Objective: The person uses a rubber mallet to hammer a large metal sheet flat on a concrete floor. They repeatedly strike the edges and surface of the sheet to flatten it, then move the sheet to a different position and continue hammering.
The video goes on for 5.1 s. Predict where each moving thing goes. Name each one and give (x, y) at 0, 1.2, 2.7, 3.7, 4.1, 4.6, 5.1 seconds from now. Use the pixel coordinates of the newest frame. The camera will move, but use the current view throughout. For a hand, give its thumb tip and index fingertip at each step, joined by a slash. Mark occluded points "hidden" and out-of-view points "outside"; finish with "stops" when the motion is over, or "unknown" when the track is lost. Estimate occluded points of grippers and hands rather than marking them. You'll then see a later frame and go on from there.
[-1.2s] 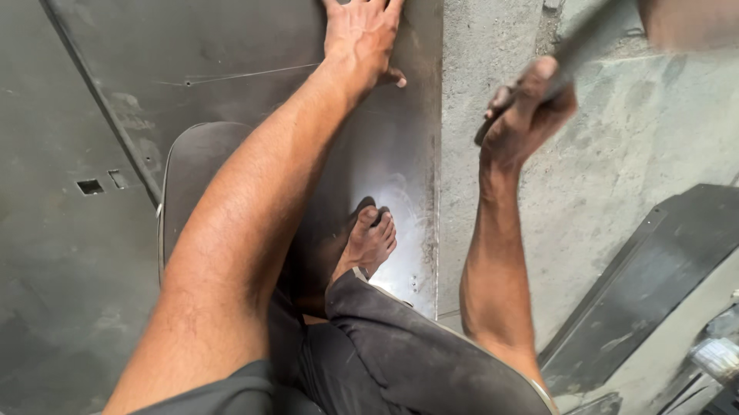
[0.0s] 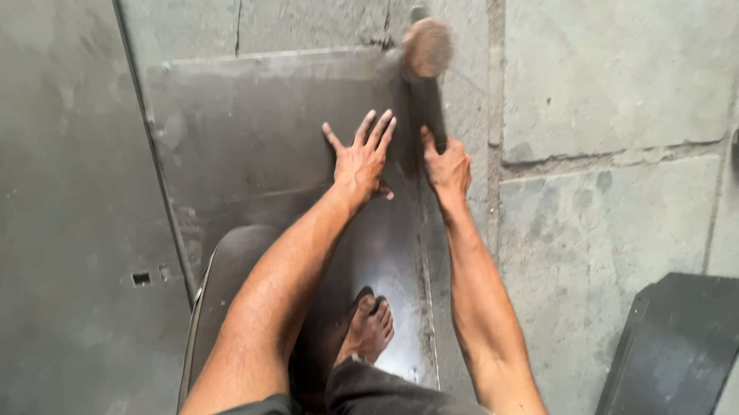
mallet with a cylindrical head: (426, 60) (434, 139) (516, 289) (515, 336) (513, 343) stops
long metal sheet with a rusty edge: (300, 248) (300, 248) (300, 248) (300, 248) (300, 248) (337, 326) outside
left hand: (388, 199)/(393, 118) (390, 199)/(385, 126) (382, 253)/(377, 186) outside/(370, 387) outside outside outside
right hand: (437, 126)/(437, 149) (426, 192)/(430, 212) (473, 333)/(495, 331) (471, 352)/(496, 349) outside outside/(455, 414) outside

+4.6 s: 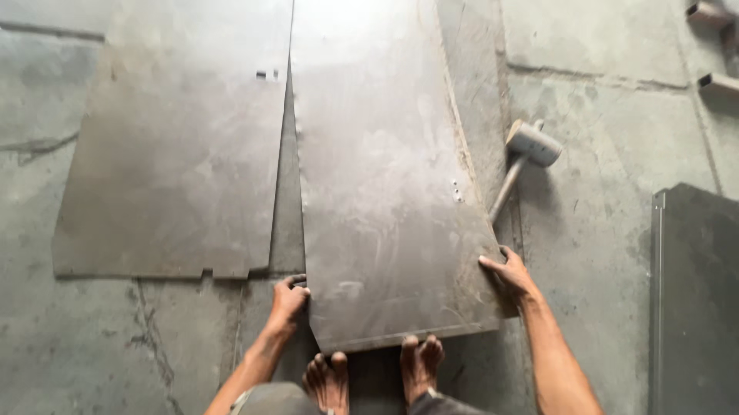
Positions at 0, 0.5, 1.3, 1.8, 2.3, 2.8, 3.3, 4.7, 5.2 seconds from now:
mallet with a cylindrical head: (529, 149) (529, 149) (529, 149) (529, 149) (526, 141) (526, 142) (531, 144) (561, 217) (601, 199)
long metal sheet with a rusty edge: (381, 138) (391, 135) (147, 99) (267, 122) (267, 122) (267, 122) (267, 122) hidden hidden
metal sheet with square cutouts: (185, 115) (185, 115) (185, 115) (185, 115) (190, 159) (272, 152) (370, 125) (380, 126) (380, 126)
left hand: (311, 286)/(311, 277) (305, 283)/(290, 264) (32, 285)/outside (293, 213)/(289, 203) (282, 199)/(274, 198) (366, 213)/(365, 208) (462, 225)/(455, 213) (461, 239)/(453, 185) (462, 236)/(453, 182)
right hand: (478, 261)/(484, 251) (462, 296)/(470, 284) (322, 245)/(319, 222) (478, 204)/(495, 191) (491, 195)/(512, 191) (488, 196)/(510, 192) (487, 198)/(511, 192) (505, 279)/(512, 282) (510, 243)/(515, 251)

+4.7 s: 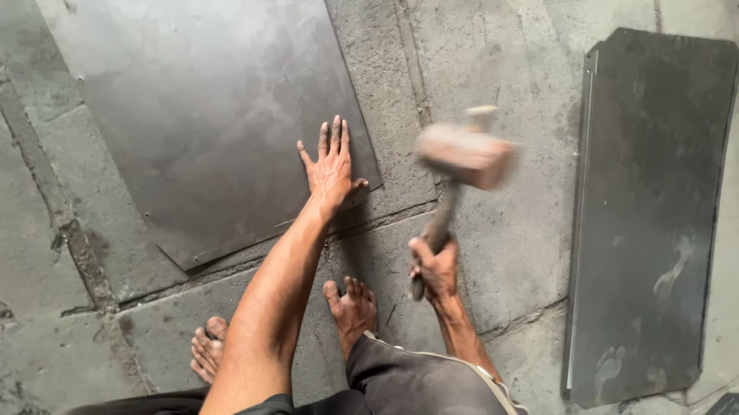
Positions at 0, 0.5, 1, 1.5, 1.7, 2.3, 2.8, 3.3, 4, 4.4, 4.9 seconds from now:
mallet with a cylindrical head: (463, 163) (505, 132) (373, 78) (436, 35) (388, 32) outside outside outside outside outside (363, 47)
right hand: (413, 239)/(422, 239) (410, 199)/(418, 207) (383, 169)/(387, 167) (393, 152)/(399, 156) (371, 145)/(377, 144) (376, 81)/(381, 86) (344, 58)/(351, 59) (344, 11)/outside (365, 47)/(366, 45) (376, 80)/(382, 82) (380, 127)/(380, 120)

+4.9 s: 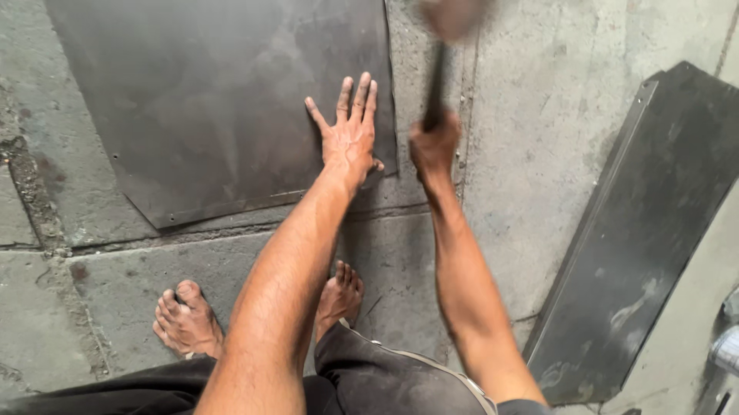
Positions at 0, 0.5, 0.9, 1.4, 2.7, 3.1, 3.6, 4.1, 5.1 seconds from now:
mallet with a cylindrical head: (448, 25) (456, 64) (519, 123) (417, 162) (477, 0) (507, 23) (542, 100) (425, 86) (544, 192)
right hand: (420, 116)/(423, 108) (419, 166)/(434, 154) (433, 201)/(436, 208) (405, 233)/(415, 227) (442, 98)/(434, 105) (447, 125)/(443, 127) (445, 149)/(443, 151) (428, 167)/(427, 165) (447, 227)/(446, 226)

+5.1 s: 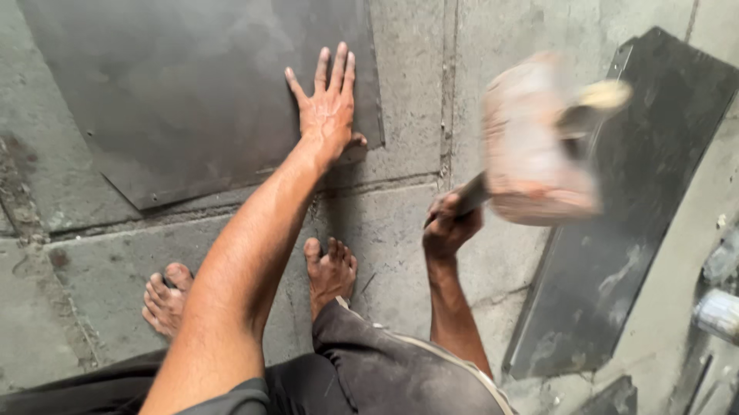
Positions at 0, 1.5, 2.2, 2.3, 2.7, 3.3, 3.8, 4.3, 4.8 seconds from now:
mallet with a cylindrical head: (531, 150) (408, 117) (439, 58) (469, 60) (405, 33) outside outside outside outside
right hand: (438, 191)/(437, 192) (411, 180)/(417, 189) (415, 140)/(415, 156) (417, 136)/(415, 153) (406, 112)/(407, 120) (400, 55)/(402, 72) outside outside outside

